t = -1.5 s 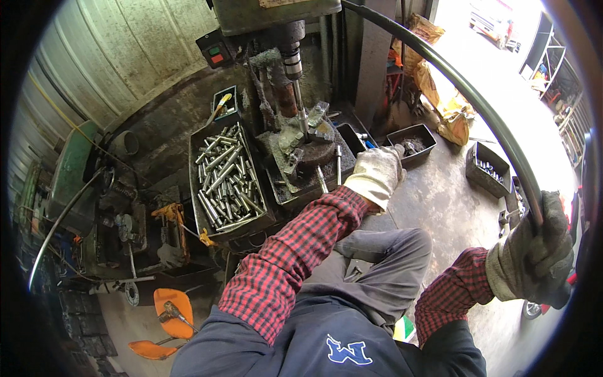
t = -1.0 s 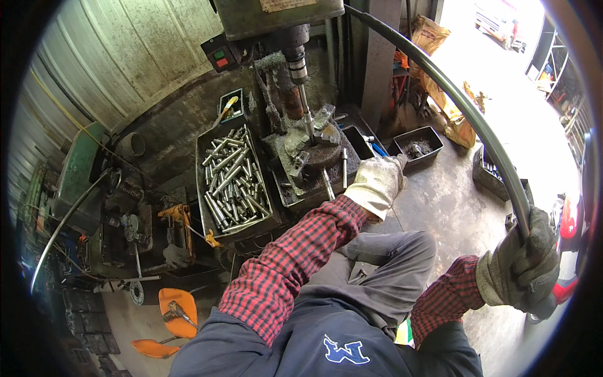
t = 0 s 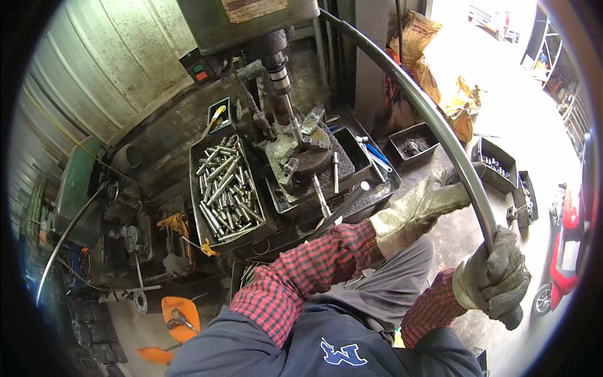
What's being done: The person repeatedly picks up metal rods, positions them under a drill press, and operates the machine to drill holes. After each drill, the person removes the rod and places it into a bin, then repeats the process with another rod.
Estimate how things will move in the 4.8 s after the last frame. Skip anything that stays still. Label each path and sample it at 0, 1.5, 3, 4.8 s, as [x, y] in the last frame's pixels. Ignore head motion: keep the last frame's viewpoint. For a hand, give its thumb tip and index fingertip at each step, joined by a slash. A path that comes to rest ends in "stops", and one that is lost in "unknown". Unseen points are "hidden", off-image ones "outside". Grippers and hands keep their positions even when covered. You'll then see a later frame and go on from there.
long metal drill press feed lever: [437, 123] [429, 110] [417, 125] [500, 88]
left hand: [472, 188]/[477, 166] [484, 221]/[493, 215] [397, 197]/[388, 172] [396, 184]/[392, 183]
right hand: [504, 312]/[486, 308] [426, 297]/[435, 267] [414, 286]/[418, 271] [553, 213]/[566, 213]

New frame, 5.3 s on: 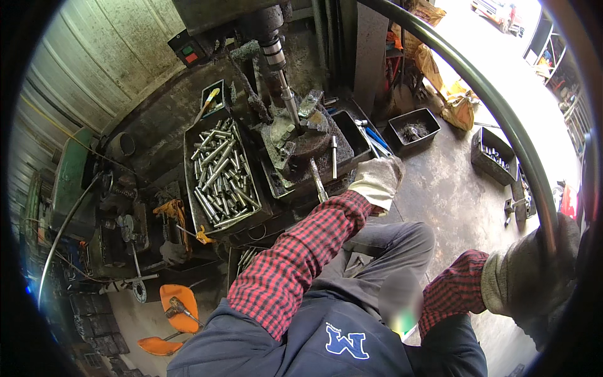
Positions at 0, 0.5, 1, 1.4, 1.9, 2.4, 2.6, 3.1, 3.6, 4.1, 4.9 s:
long metal drill press feed lever: [493, 99] [464, 100] [448, 99] [440, 102] [431, 105] [433, 101] [434, 102] [440, 109] [436, 110] [439, 104] [451, 122]
left hand: [390, 179]/[392, 174] [440, 210]/[443, 163] [529, 230]/[530, 219] [516, 231]/[518, 225] [502, 233]/[504, 224] [496, 239]/[504, 236] [489, 249]/[502, 242] [490, 241]/[502, 228] [475, 243]/[488, 231] [477, 247]/[483, 227] [429, 175]/[416, 156]
right hand: [550, 226]/[561, 229] [528, 231]/[539, 233] [507, 238]/[517, 238] [497, 243]/[505, 242] [483, 243]/[490, 239] [448, 301]/[460, 287] [443, 321]/[454, 303] [438, 308]/[441, 295] [413, 311]/[436, 292] [434, 314]/[442, 290] [434, 321]/[432, 284]

